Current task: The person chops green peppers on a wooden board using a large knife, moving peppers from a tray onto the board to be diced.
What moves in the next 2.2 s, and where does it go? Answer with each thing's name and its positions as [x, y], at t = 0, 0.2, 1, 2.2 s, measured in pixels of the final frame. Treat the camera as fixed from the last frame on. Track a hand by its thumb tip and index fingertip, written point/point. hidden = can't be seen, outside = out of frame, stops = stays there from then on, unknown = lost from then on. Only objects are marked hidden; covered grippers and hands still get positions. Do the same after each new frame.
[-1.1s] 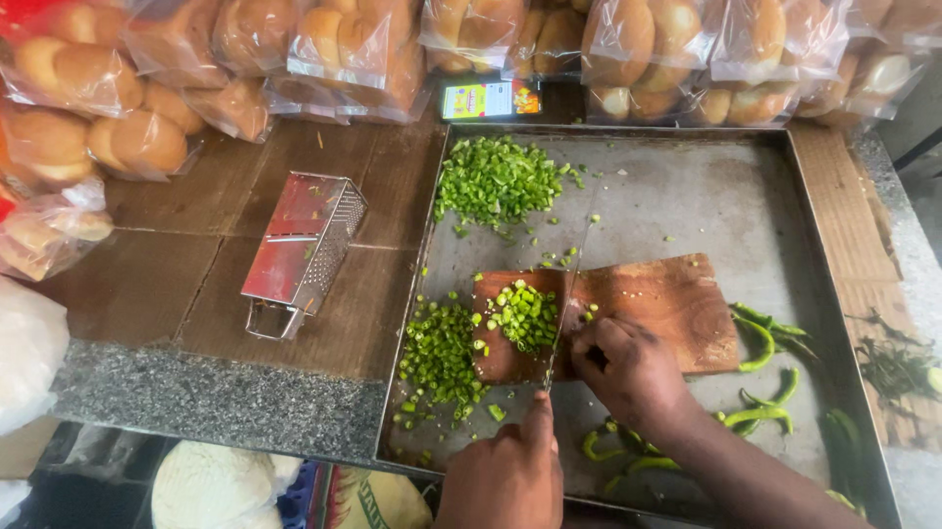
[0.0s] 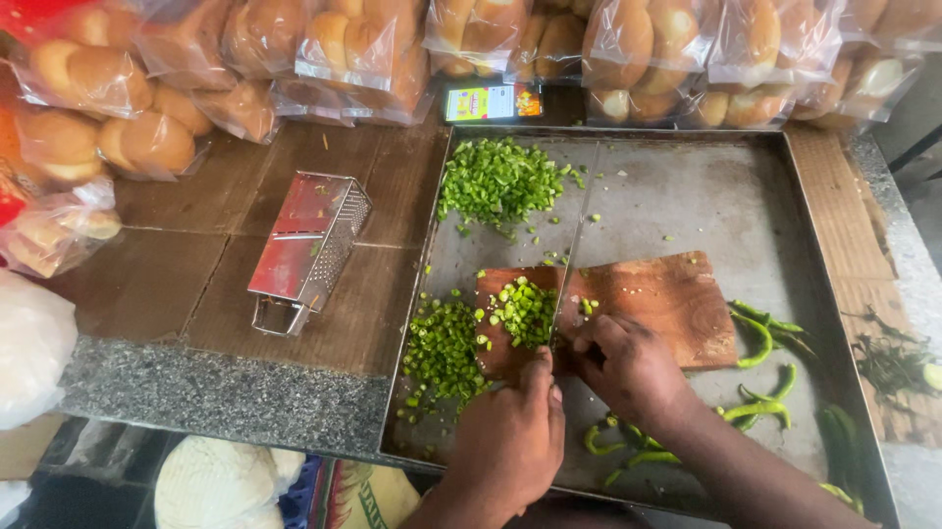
large knife with wooden handle: [568, 275] [566, 282] [473, 257] [382, 281]
pile of sliced green chili peppers: [523, 312] [523, 312] [523, 312] [451, 324]
left hand: [557, 395]/[547, 353] [554, 415]/[541, 365] [480, 402]/[459, 368] [413, 408]/[397, 376]
right hand: [579, 357]/[587, 343] [575, 356]/[589, 343] [574, 332]/[577, 300] [467, 344]/[483, 288]

